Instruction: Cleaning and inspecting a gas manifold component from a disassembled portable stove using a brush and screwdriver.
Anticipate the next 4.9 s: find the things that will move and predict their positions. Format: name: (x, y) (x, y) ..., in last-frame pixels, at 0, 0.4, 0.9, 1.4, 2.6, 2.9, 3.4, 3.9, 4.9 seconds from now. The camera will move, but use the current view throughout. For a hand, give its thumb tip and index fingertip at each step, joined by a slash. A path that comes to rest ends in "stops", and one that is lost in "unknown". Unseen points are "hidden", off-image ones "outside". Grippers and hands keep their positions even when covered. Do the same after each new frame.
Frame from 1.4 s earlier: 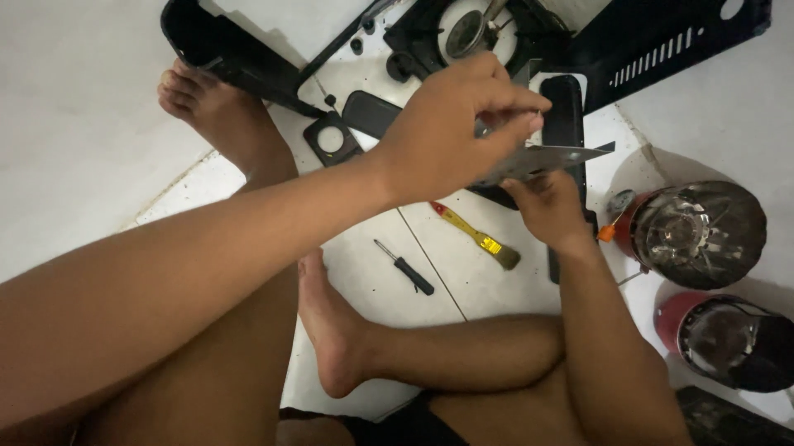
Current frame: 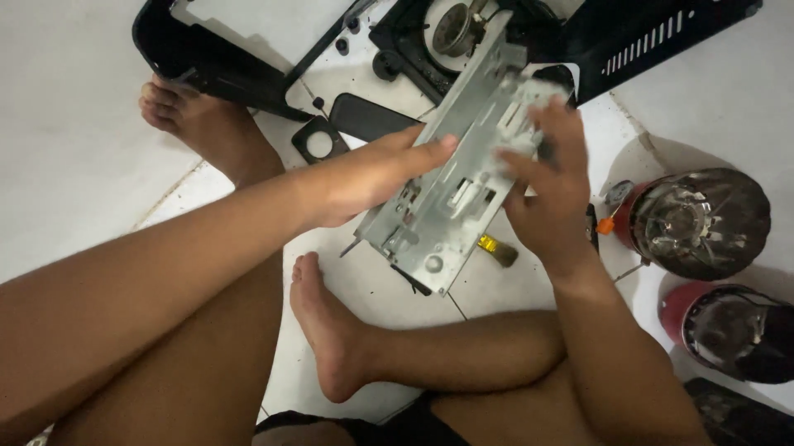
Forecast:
gray metal stove bracket: (465, 167) (504, 105) (560, 147) (586, 179) (371, 333) (394, 278) (500, 294) (438, 231) (375, 112)
left hand: (448, 135)/(435, 138) (432, 190)/(460, 74) (461, 235)/(501, 141) (464, 310)/(516, 174) (332, 369)/(368, 349) (338, 347)/(372, 332) (375, 440)/(416, 290) (355, 313)/(390, 219) (270, 123)/(393, 101)
right hand: (511, 149)/(497, 155) (525, 178)/(533, 168) (469, 222)/(461, 217) (459, 251)/(454, 233) outside outside (388, 408)/(406, 395) (388, 334)/(387, 326) (566, 219)/(561, 228)

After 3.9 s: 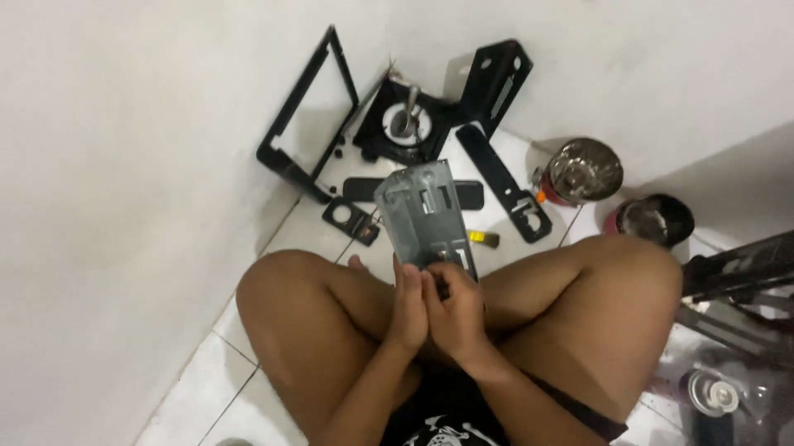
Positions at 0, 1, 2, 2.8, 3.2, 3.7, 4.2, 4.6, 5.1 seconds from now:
gray metal stove bracket: (424, 219) (382, 187) (392, 200) (404, 202) (411, 203) (404, 204) (411, 200) stops
yellow paintbrush with red tip: (475, 235) (475, 235) (475, 235) (446, 236) (439, 240) (448, 233) (453, 243) stops
left hand: (407, 267)/(402, 234) (355, 194)/(382, 188) (368, 211)/(390, 211) (381, 225)/(412, 218) (399, 218)/(394, 208) (394, 217)/(384, 207) (400, 222)/(390, 205) (396, 223)/(389, 210) (394, 214)/(390, 202)
right hand: (425, 273)/(423, 274) (483, 215)/(484, 221) (472, 244)/(475, 239) (419, 236)/(427, 228) (414, 246)/(419, 239) (426, 237)/(426, 228) (426, 244)/(423, 238) (429, 236)/(424, 232) (431, 245)/(429, 240)

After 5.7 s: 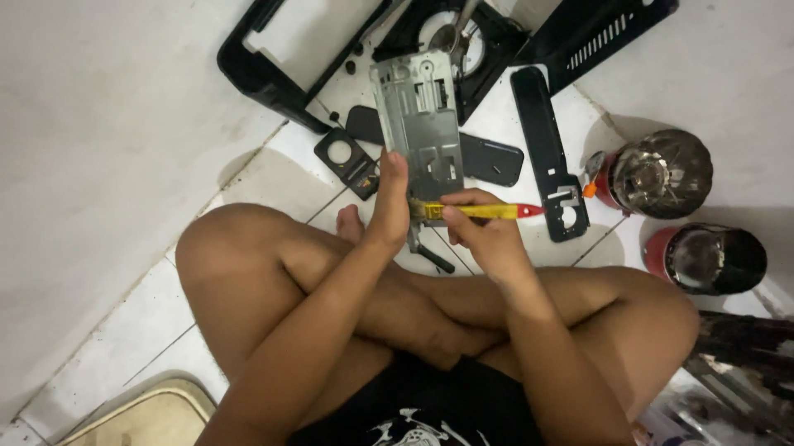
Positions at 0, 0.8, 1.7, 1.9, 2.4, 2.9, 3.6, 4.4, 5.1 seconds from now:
gray metal stove bracket: (419, 139) (421, 140) (406, 132) (387, 133) (387, 134) (385, 133) (389, 132) (384, 129) (380, 129)
yellow paintbrush with red tip: (476, 212) (462, 214) (484, 213) (504, 223) (446, 245) (456, 235) (438, 252) (455, 230) (444, 243)
left hand: (392, 141)/(383, 125) (393, 159)/(417, 145) (369, 156)/(387, 145) (345, 154)/(374, 183) (347, 143)/(349, 199) (344, 140)/(347, 192) (345, 154)/(375, 152) (328, 155)/(369, 147) (329, 152)/(361, 151)
right hand: (444, 211)/(443, 203) (447, 208)/(439, 214) (455, 200)/(452, 202) (480, 219)/(476, 224) (423, 248)/(421, 247) (443, 233)/(441, 234) (423, 252)/(426, 245) (444, 230)/(446, 226) (426, 235)/(433, 238)

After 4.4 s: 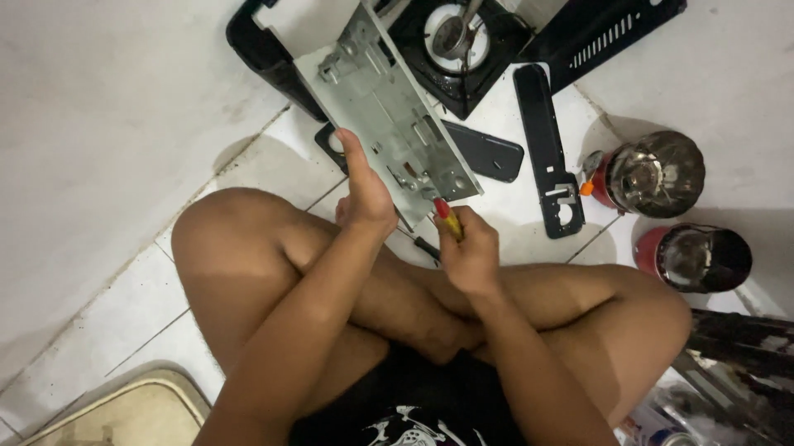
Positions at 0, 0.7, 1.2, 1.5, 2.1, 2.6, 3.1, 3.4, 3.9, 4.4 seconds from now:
gray metal stove bracket: (388, 119) (384, 119) (388, 119) (392, 120) (393, 118) (393, 118) (390, 114) (393, 120) (419, 111) (430, 106)
yellow paintbrush with red tip: (453, 225) (442, 238) (454, 223) (435, 246) (441, 243) (455, 220) (455, 230) (535, 207) (490, 195) (476, 193)
left hand: (332, 142)/(370, 137) (333, 138)/(362, 142) (341, 138)/(372, 134) (345, 137)/(369, 144) (343, 137)/(371, 138) (346, 136)/(369, 135) (334, 134)/(363, 148) (352, 115)/(349, 172) (385, 111)/(380, 113) (414, 123)/(393, 89)
right hand: (441, 225)/(444, 222) (424, 230)/(430, 233) (437, 218)/(441, 227) (419, 242)/(424, 240) (416, 235)/(428, 237) (441, 218)/(440, 220) (435, 233)/(426, 242) (513, 189)/(507, 188) (463, 194)/(462, 192) (453, 184)/(452, 201)

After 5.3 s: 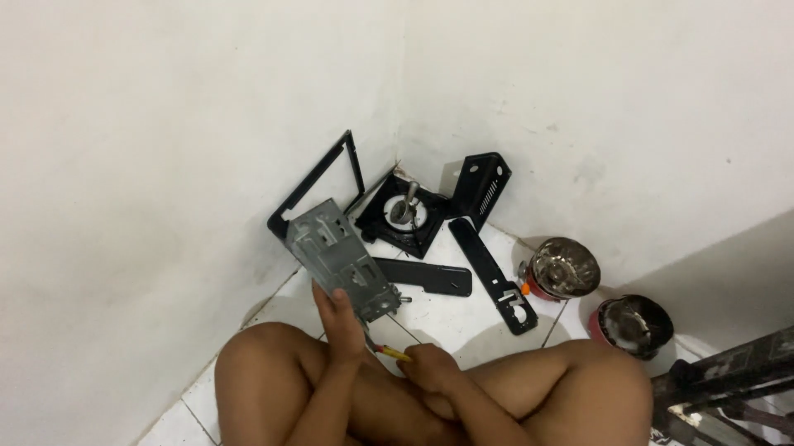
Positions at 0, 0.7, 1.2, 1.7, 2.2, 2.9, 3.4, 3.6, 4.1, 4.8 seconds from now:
gray metal stove bracket: (341, 263) (324, 271) (303, 249) (354, 259) (398, 266) (411, 279) (402, 282) (390, 284) (385, 277) (395, 270)
yellow paintbrush with red tip: (401, 356) (434, 326) (404, 379) (426, 301) (473, 302) (433, 294) (427, 312) (434, 307) (433, 308) (423, 300)
left hand: (337, 292)/(324, 266) (323, 314)/(315, 274) (276, 292)/(302, 252) (333, 269)/(347, 255) (385, 267)/(377, 264) (402, 268)/(391, 272) (393, 281)/(383, 284) (377, 283)/(377, 291) (376, 277)/(380, 288) (388, 281)/(375, 278)
right hand: (403, 365)/(407, 371) (433, 336)/(441, 346) (414, 390)/(416, 395) (415, 317)/(406, 327) (459, 294)/(448, 291) (430, 290)/(421, 286) (414, 309)/(408, 302) (435, 304)/(426, 303) (429, 309)/(422, 304) (417, 306)/(416, 302)

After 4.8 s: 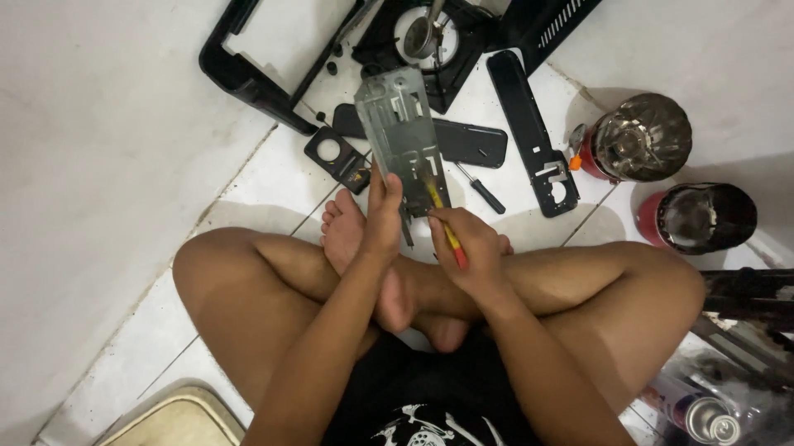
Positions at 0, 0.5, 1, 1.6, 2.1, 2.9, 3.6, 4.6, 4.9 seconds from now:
gray metal stove bracket: (404, 146) (423, 147) (423, 156) (419, 157) (391, 152) (433, 229) (428, 197) (394, 158) (393, 157)
yellow paintbrush with red tip: (442, 214) (451, 210) (490, 197) (460, 212) (516, 192) (506, 190) (491, 211) (460, 222) (463, 242)
small black screwdriver: (481, 190) (481, 190) (481, 190) (481, 190) (481, 190) (481, 190) (481, 190) (481, 190) (424, 248)
left hand: (392, 171)/(373, 148) (427, 186)/(393, 142) (442, 209)/(402, 153) (429, 210)/(402, 154) (416, 194)/(385, 161) (401, 185)/(424, 182) (458, 238)/(443, 205) (416, 203)/(372, 161) (418, 203)/(373, 166)
right hand: (430, 224)/(429, 215) (440, 216)/(438, 209) (483, 208)/(478, 187) (458, 222)/(444, 202) (505, 206)/(502, 184) (481, 192)/(503, 177) (465, 200)/(483, 208) (453, 222)/(441, 206) (424, 257)/(433, 240)

